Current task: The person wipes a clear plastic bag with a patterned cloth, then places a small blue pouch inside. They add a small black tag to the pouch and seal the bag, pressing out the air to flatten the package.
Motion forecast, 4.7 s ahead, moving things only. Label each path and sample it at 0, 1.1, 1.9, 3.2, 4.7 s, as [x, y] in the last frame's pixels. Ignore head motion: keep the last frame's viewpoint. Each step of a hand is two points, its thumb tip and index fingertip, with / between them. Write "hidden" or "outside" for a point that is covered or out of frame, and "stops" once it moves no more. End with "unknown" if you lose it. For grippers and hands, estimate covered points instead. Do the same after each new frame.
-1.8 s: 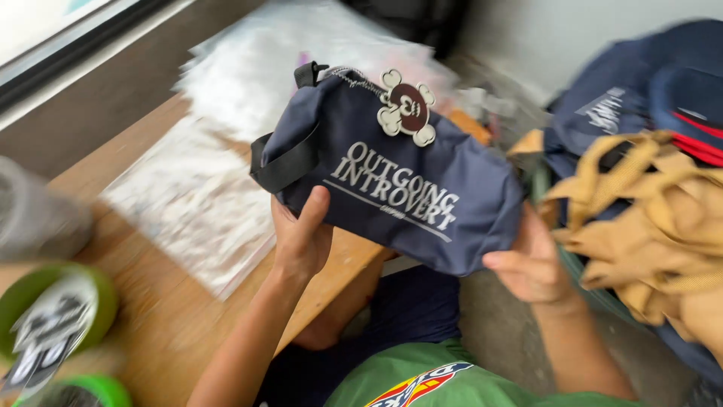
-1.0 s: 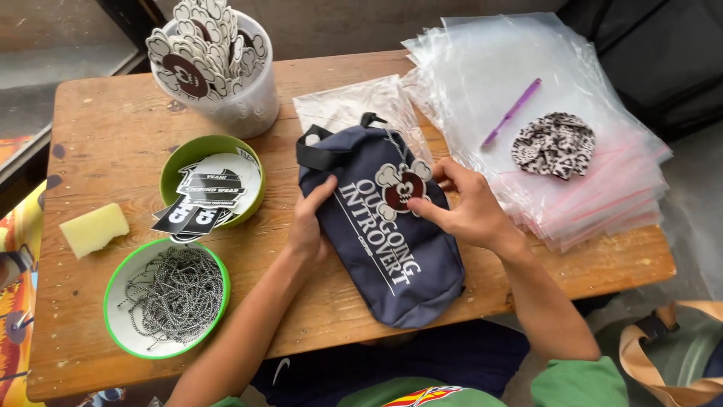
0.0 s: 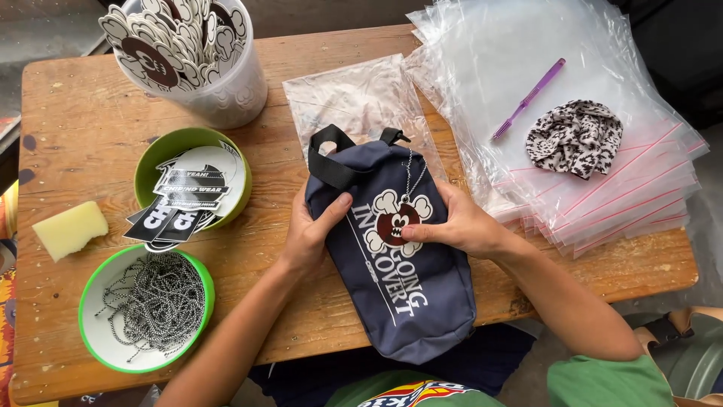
navy printed pouch with skull tag: [391, 246] [403, 261] [411, 249] [405, 260] [472, 345]
clear plastic zip bag: [356, 119] [356, 119] [356, 119] [356, 119] [369, 156]
left hand: [349, 192]/[345, 174] [338, 186]/[328, 173] [373, 212]/[379, 196] [401, 224]/[349, 193] [385, 229]/[377, 236]
right hand: [399, 233]/[398, 197] [395, 242]/[391, 202] [406, 221]/[405, 188] [403, 239]/[403, 220] [450, 315]/[446, 295]

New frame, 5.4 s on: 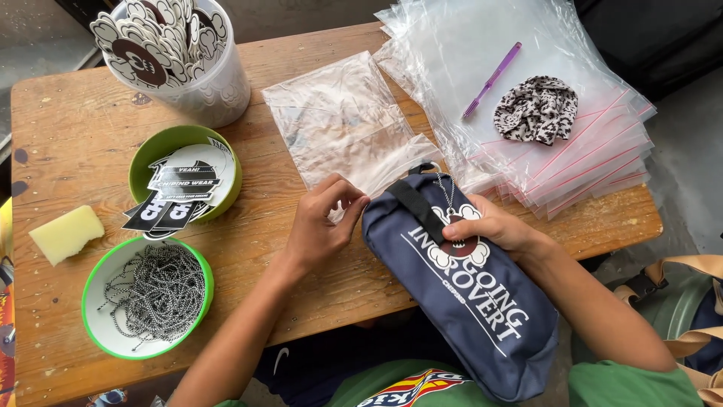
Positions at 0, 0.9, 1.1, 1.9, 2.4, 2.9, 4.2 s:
navy printed pouch with skull tag: [463, 283] [435, 277] [442, 278] [453, 279] [412, 245] [391, 207] [369, 167]
clear plastic zip bag: [348, 130] [344, 127] [344, 128] [345, 125] [342, 126] [330, 100] [347, 89]
left hand: [367, 197]/[363, 204] [365, 199]/[368, 200] [360, 196]/[365, 197] [364, 199]/[363, 201] [381, 209]/[381, 212] [386, 240]/[369, 176] [370, 238]/[346, 163]
right hand: [436, 231]/[433, 226] [420, 244]/[419, 236] [417, 237]/[421, 233] [425, 224]/[426, 227] [388, 199]/[395, 198] [399, 159]/[419, 143] [410, 253]/[395, 157]

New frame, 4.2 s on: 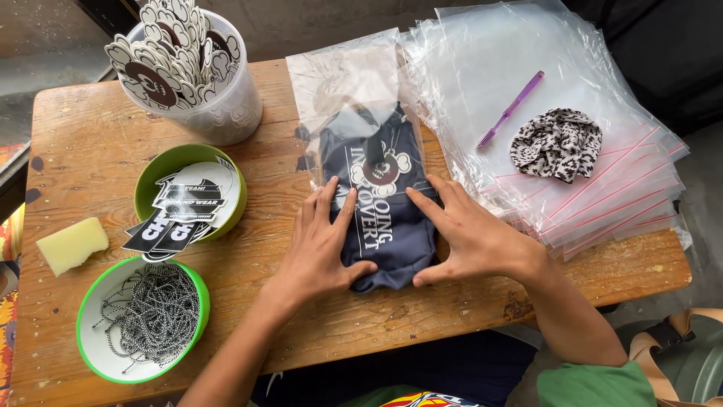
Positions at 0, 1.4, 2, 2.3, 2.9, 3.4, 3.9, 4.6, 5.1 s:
navy printed pouch with skull tag: [376, 198] [368, 144] [359, 146] [364, 147] [361, 149] [360, 155] [354, 170] stops
clear plastic zip bag: [358, 119] [365, 139] [358, 144] [363, 147] [361, 150] [360, 156] [356, 171] stops
bunch of black-and-white stickers: [185, 208] [185, 208] [185, 208] [185, 208] [185, 208] [185, 208] [185, 208] [167, 213] [180, 202]
left hand: [373, 270]/[353, 191] [358, 229]/[333, 221] [357, 238]/[334, 226] [352, 236]/[335, 234] [352, 239]/[340, 243] [352, 246]/[348, 246] [334, 309]/[324, 297] [169, 310]/[112, 267] [175, 303]/[127, 256]
right hand: [413, 292]/[404, 189] [407, 226]/[412, 201] [422, 224]/[420, 201] [438, 220]/[425, 202] [423, 221]/[425, 210] [434, 220]/[434, 213] [398, 254]/[408, 243] [166, 259]/[156, 240] [183, 233]/[183, 229]

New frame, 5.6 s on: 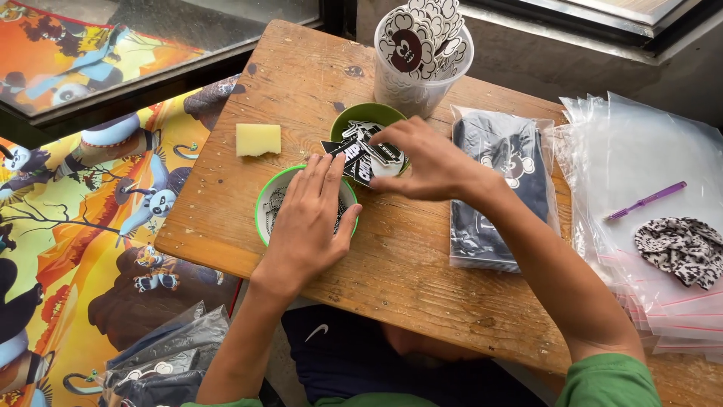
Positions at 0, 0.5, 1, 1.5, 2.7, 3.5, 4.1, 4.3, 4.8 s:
bunch of black-and-white stickers: [364, 151] [365, 143] [364, 137] [377, 131] [383, 133] [369, 146] stops
small black CHIPIND sticker: hidden hidden hidden hidden hidden [388, 166] [554, 204] [588, 224] [540, 248]
left hand: [360, 208]/[346, 155] [357, 201]/[355, 133] [340, 178]/[343, 164] [367, 144]/[366, 127] [358, 128]/[364, 122] [347, 146]/[356, 141] [493, 279]/[515, 233] [497, 264]/[518, 242] [525, 232]/[528, 231]
right hand: [371, 185]/[373, 145] [369, 162]/[374, 157] [378, 150]/[385, 151] [378, 158]/[383, 141] [359, 182]/[365, 171] [388, 172]/[389, 173] [576, 212]/[580, 208] [614, 239]/[614, 232] [547, 287]/[548, 260]

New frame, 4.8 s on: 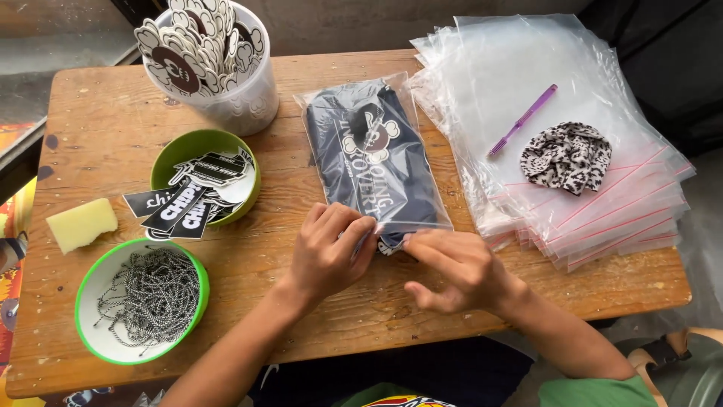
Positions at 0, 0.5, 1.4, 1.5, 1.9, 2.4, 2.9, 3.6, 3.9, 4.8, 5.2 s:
small black CHIPIND sticker: [391, 240] [368, 198] [362, 177] stops
left hand: [377, 225]/[377, 224] [376, 234]/[376, 236] [376, 252]/[377, 211] [374, 248]/[370, 200] [371, 246]/[368, 209] [374, 241]/[366, 228] [371, 231]/[367, 237] [363, 223]/[358, 234] [363, 221]/[357, 234] [372, 242]/[367, 249] [376, 231]/[365, 245]
right hand: [406, 283]/[403, 250] [359, 293]/[369, 225] [431, 239]/[438, 203] [426, 240]/[428, 197] [418, 229]/[433, 216] [431, 215]/[440, 222] [438, 221]/[440, 224] [448, 215]/[447, 219] [455, 206]/[456, 215] [466, 231]/[454, 221] [457, 222]/[462, 220]

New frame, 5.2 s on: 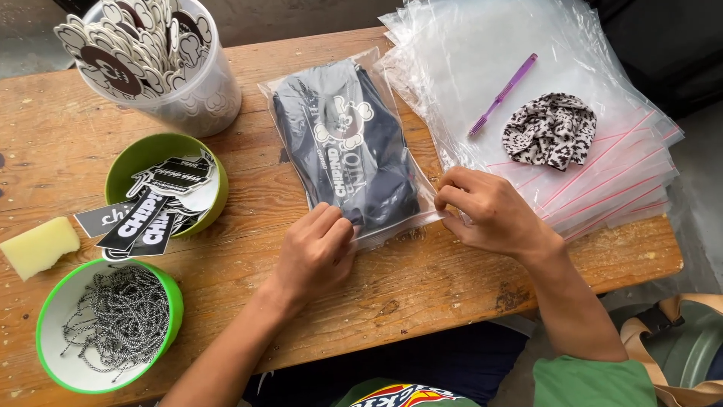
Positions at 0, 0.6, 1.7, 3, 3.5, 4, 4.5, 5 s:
left hand: [353, 229]/[342, 245] [353, 227]/[340, 245] [355, 227]/[342, 247] [379, 244]/[365, 235] [382, 236]/[374, 231] [383, 234]/[367, 233] [381, 232]/[370, 233] [376, 231]/[369, 232]
right hand: [439, 210]/[443, 209] [434, 202]/[441, 210] [428, 206]/[433, 212] [418, 227]/[415, 230] [429, 222]/[438, 226] [421, 218]/[427, 219] [418, 215]/[422, 219] [419, 221]/[423, 222]

